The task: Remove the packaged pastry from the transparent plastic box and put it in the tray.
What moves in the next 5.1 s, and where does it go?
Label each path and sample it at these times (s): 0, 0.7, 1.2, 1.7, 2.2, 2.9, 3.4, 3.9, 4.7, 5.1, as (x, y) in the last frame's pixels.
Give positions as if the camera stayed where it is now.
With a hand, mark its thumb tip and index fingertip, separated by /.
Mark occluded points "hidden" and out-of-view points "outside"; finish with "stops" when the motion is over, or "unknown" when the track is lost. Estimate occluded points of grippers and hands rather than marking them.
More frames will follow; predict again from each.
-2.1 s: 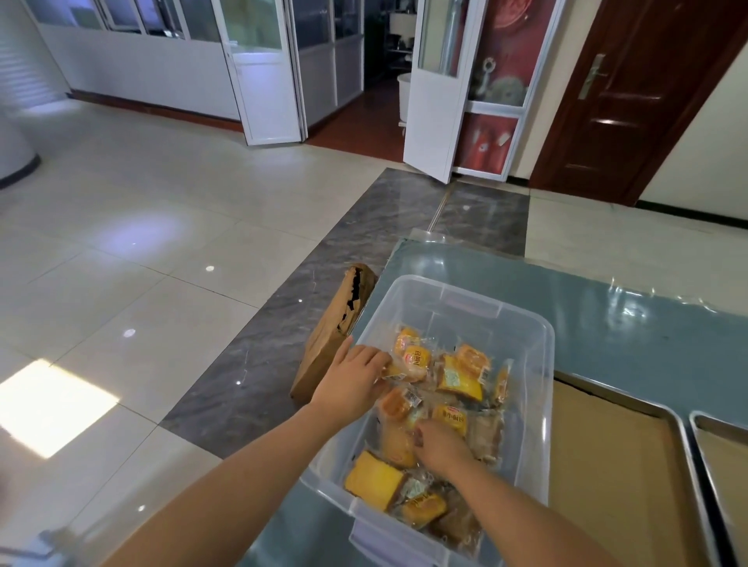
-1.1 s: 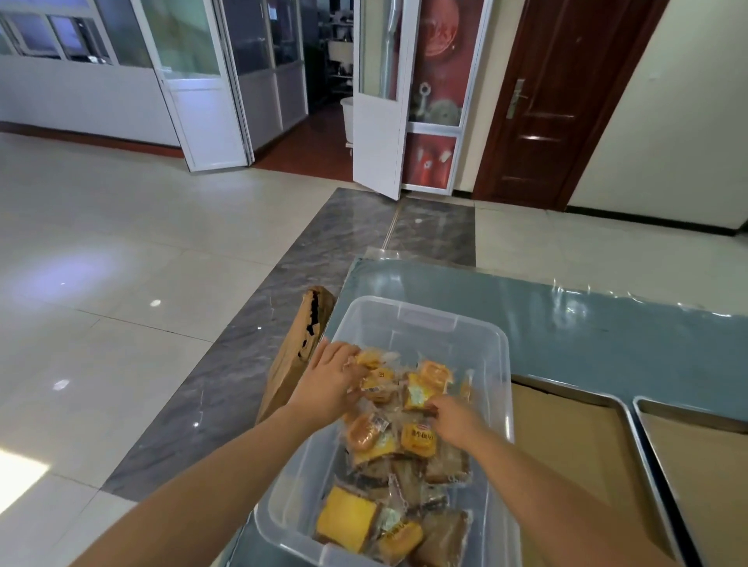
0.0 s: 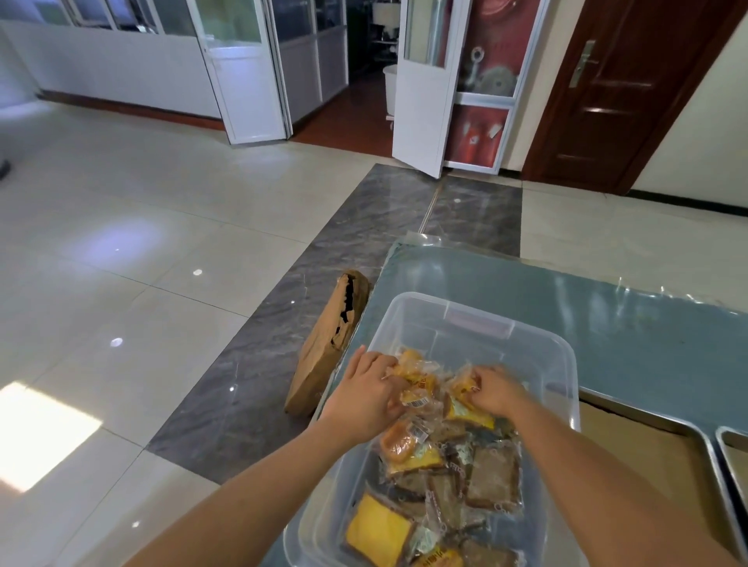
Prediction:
small yellow wrapped cake: (411, 369) (437, 364) outside outside outside outside hidden hidden hidden hidden
small yellow wrapped cake: (415, 397) (449, 411) hidden hidden hidden hidden hidden hidden hidden hidden
small orange wrapped cake: (464, 383) (561, 364) outside outside outside outside outside hidden hidden hidden
left hand: (409, 402)/(411, 381) (455, 388)/(440, 360) outside outside outside outside outside outside outside (535, 466)/(529, 448)
right hand: (466, 396)/(468, 384) (528, 364)/(544, 360) outside outside outside outside outside outside outside (613, 448)/(642, 482)

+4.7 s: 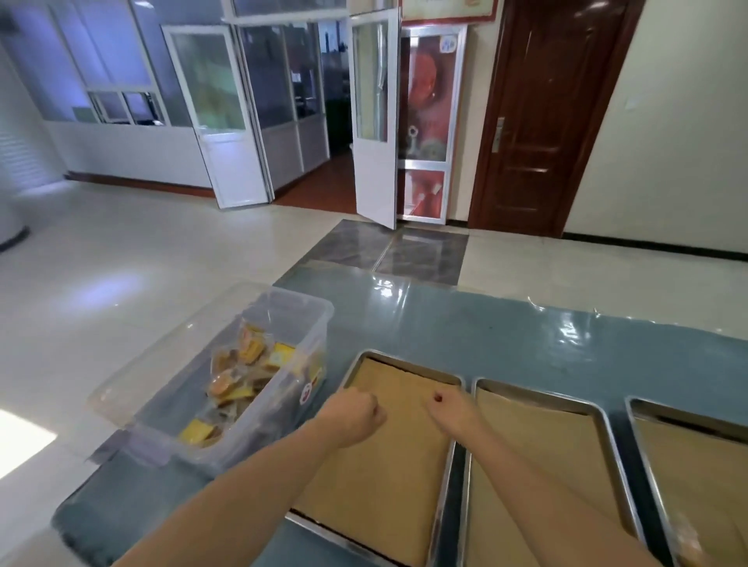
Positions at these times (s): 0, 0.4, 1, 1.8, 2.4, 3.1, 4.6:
golden wrapped bun: (221, 383) (221, 383) (221, 383) (229, 344) (222, 314) (228, 327) (207, 304)
yellow wrapped cake with red print: (250, 348) (250, 348) (250, 348) (250, 349) (250, 349) (248, 326) (192, 284)
golden wrapped bun: hidden hidden hidden hidden (197, 342) (197, 342) (229, 352)
left hand: (376, 406)/(357, 422) (241, 348)/(251, 345) (183, 340)/(196, 339) (210, 341)/(215, 332) (209, 307)/(209, 302) (212, 321)/(220, 314) (193, 294)/(193, 284)
right hand: (428, 401)/(439, 413) (293, 340)/(295, 352) (227, 361)/(228, 366) (225, 335)/(226, 335) (254, 334)/(266, 324) (261, 322)/(259, 323) (234, 343)/(234, 340)

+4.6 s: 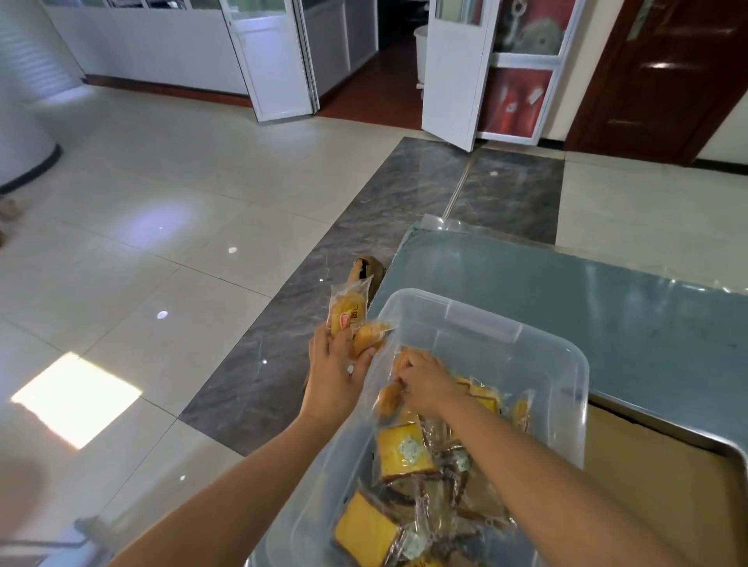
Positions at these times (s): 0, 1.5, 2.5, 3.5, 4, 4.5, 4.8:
golden wrapped bun: (369, 338) (613, 443) outside outside outside hidden hidden
yellow wrapped cake with red print: (347, 310) (562, 364) outside outside outside stops
golden wrapped bun: (389, 396) (725, 430) outside outside outside outside outside
left hand: (371, 345)/(357, 317) (629, 466)/(585, 408) outside outside outside outside outside
right hand: (402, 389)/(396, 378) (747, 472)/outside outside outside outside outside outside

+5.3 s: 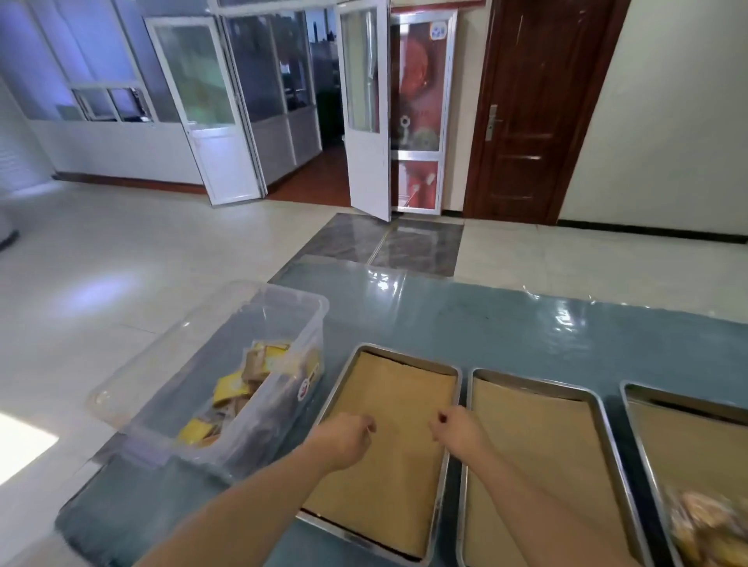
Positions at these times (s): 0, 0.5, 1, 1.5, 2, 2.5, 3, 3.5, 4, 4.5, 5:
brown square pastry packet: (269, 387) (269, 387) (269, 387) (269, 387) (263, 392) (246, 387) (247, 353) (242, 347) (229, 366) (244, 358) (282, 322)
oblong golden wrapped cake: (209, 440) (209, 440) (209, 440) (209, 440) (209, 440) (209, 440) (209, 440) (209, 440) (209, 440) (216, 437) (234, 354)
left hand: (364, 430)/(372, 427) (249, 338)/(233, 351) (189, 375)/(190, 381) (188, 394)/(193, 397) (199, 387)/(204, 391) (217, 395)/(220, 396) (228, 429)/(251, 420) (220, 355)/(219, 357) (219, 346)/(215, 348) (210, 430)/(224, 421) (240, 349)/(234, 349)
right hand: (434, 423)/(438, 436) (286, 339)/(290, 351) (212, 391)/(216, 397) (223, 437)/(229, 428) (264, 411)/(274, 380) (260, 376)/(260, 379) (253, 351)/(254, 357) (250, 340)/(244, 345) (227, 358)/(237, 346) (242, 351)/(253, 340) (284, 319)/(287, 310)

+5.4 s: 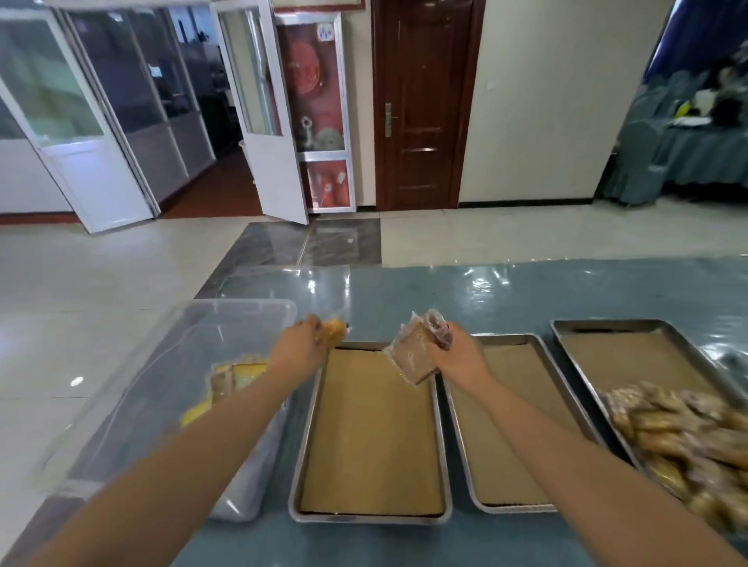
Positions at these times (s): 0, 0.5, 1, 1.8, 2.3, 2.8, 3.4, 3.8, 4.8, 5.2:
brown square pastry packet: (415, 351) (498, 456) (503, 469) stops
oblong golden wrapped cake: (333, 331) (439, 412) (532, 423) outside hidden hidden hidden hidden hidden hidden
left hand: (329, 335)/(320, 334) (427, 423)/(426, 415) (511, 432)/(517, 422) (613, 438)/(616, 433) (564, 436)/(559, 437) (412, 421)/(397, 443) (254, 390)/(258, 388) (156, 390)/(159, 397) (165, 362)/(180, 358) (173, 359)/(183, 359)
right hand: (424, 342)/(429, 332) (511, 479)/(501, 456) (535, 440)/(531, 423) (741, 446)/(735, 447) (652, 424)/(655, 432) (468, 413)/(473, 425) (317, 368)/(331, 375) (217, 367)/(226, 377) (222, 371)/(231, 367) (245, 377)/(246, 377)

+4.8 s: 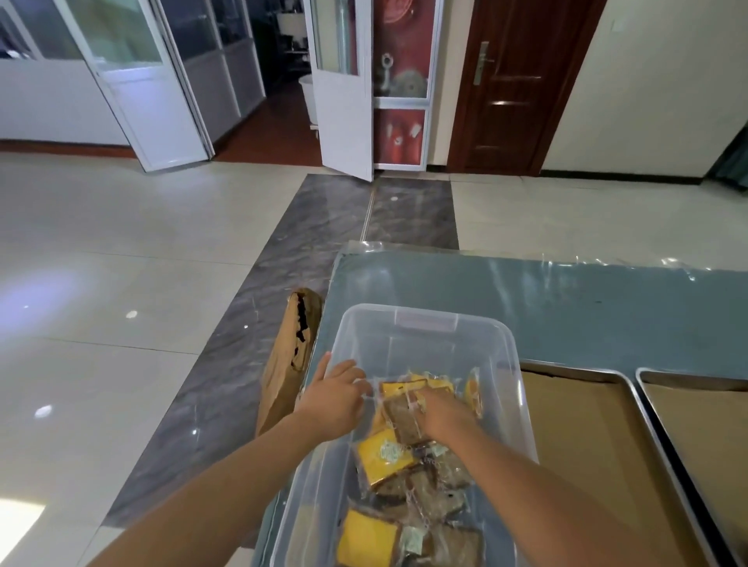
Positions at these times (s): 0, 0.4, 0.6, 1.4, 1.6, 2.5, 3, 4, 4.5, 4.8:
yellow square pastry packet: (472, 395) (472, 395) (446, 382) (432, 378) (427, 389) (379, 389) (381, 388) (386, 393) (433, 365) (555, 390)
brown square pastry packet: (406, 417) (406, 417) (406, 417) (406, 417) (406, 417) (411, 420) (410, 421) (426, 450) (492, 376) (606, 407)
left hand: (363, 397)/(371, 389) (369, 392)/(372, 388) (381, 389)/(381, 386) (415, 393)/(403, 337) (438, 403)/(422, 359) (362, 394)/(375, 375) (362, 398)/(374, 375) (366, 399)/(377, 378) (425, 383)/(412, 360) (551, 409)/(529, 376)
right hand: (416, 407)/(418, 397) (434, 412)/(430, 409) (452, 392)/(454, 386) (451, 378)/(459, 386) (454, 390)/(450, 386) (437, 425)/(437, 425) (424, 424)/(432, 423) (434, 457)/(440, 448) (501, 384)/(533, 341) (629, 413)/(667, 375)

